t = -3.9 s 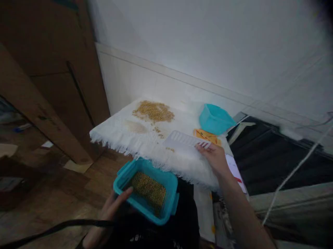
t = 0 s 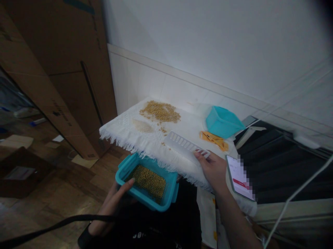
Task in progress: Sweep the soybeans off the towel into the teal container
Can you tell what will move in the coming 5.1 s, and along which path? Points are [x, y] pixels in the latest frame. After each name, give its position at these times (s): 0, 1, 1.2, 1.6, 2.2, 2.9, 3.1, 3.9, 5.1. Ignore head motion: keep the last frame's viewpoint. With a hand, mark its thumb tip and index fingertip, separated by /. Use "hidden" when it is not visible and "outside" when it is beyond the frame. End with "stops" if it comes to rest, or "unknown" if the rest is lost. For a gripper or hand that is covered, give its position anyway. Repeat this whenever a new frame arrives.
white slotted plastic scraper: [186, 147] [175, 148] [174, 150] [173, 162] [192, 149] [191, 139] [190, 135] hidden [181, 137]
right hand: [195, 151]/[193, 153] [186, 151]/[184, 152] [185, 153]/[182, 154] [184, 162]/[180, 164] [201, 151]/[200, 153] [198, 138]/[198, 139] [197, 135]/[197, 137] unknown

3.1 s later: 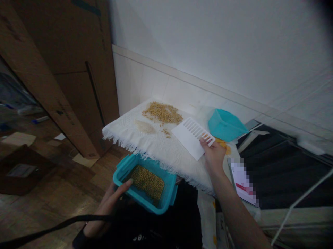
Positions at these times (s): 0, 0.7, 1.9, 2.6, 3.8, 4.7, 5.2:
white slotted plastic scraper: [193, 138] hidden [184, 139] [185, 142] [176, 160] [184, 132] [184, 133]

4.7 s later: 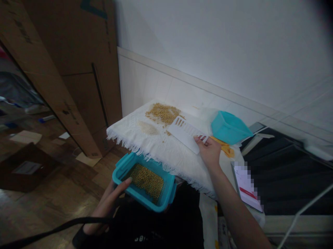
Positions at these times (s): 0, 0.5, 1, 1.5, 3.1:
white slotted plastic scraper: [187, 134] [187, 135] [186, 138] [185, 141] [184, 147]
right hand: [194, 135]/[195, 141] [194, 136]/[195, 142] [194, 139]/[194, 144] [194, 143]/[195, 149] [193, 150]/[194, 153]

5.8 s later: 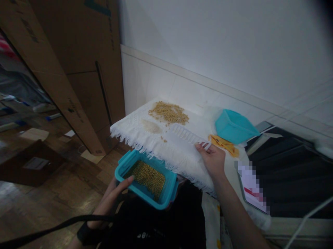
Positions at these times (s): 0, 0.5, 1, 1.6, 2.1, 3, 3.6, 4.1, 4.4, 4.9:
white slotted plastic scraper: [188, 141] [181, 142] [179, 153] [190, 129] [189, 131] [185, 134] [183, 136] [181, 138] [179, 143] [183, 149]
right hand: [194, 143]/[195, 146] [190, 144]/[190, 147] [190, 155]/[190, 158] [197, 131]/[198, 137] [196, 132]/[197, 137] [193, 136]/[194, 138] [191, 137]/[192, 142] [190, 138]/[192, 143] [188, 145]/[188, 147] [195, 152]/[195, 153]

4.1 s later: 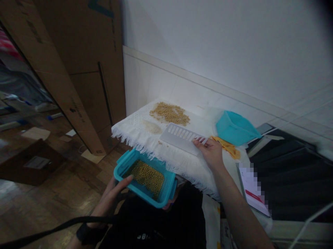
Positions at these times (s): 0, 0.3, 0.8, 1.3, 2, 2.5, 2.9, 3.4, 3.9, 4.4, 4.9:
white slotted plastic scraper: [182, 139] [179, 144] [184, 150] [187, 138] [190, 127] [186, 126] [183, 125] [182, 124] [182, 121] [180, 123] [167, 123]
left hand: [132, 173]/[128, 162] [133, 173]/[128, 162] [134, 174]/[130, 163] [132, 175]/[130, 165] [129, 176]/[129, 165] stops
right hand: [191, 140]/[193, 144] [189, 146]/[189, 148] [196, 153]/[195, 155] [194, 138]/[195, 140] [195, 126]/[197, 130] unknown

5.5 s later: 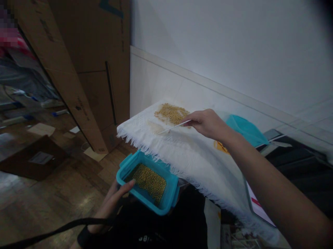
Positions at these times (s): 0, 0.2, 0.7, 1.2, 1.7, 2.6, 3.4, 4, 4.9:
white slotted plastic scraper: [175, 127] [177, 127] [175, 131] [177, 134] [181, 134] [191, 136] [196, 136] [197, 145] [185, 171]
right hand: [184, 123]/[179, 125] [185, 123]/[180, 126] [188, 125]/[181, 127] [188, 130]/[182, 133] [195, 131]/[185, 132] [197, 134]/[188, 137] [206, 138]/[202, 137] [208, 150]/[204, 149] [195, 173]/[188, 169]

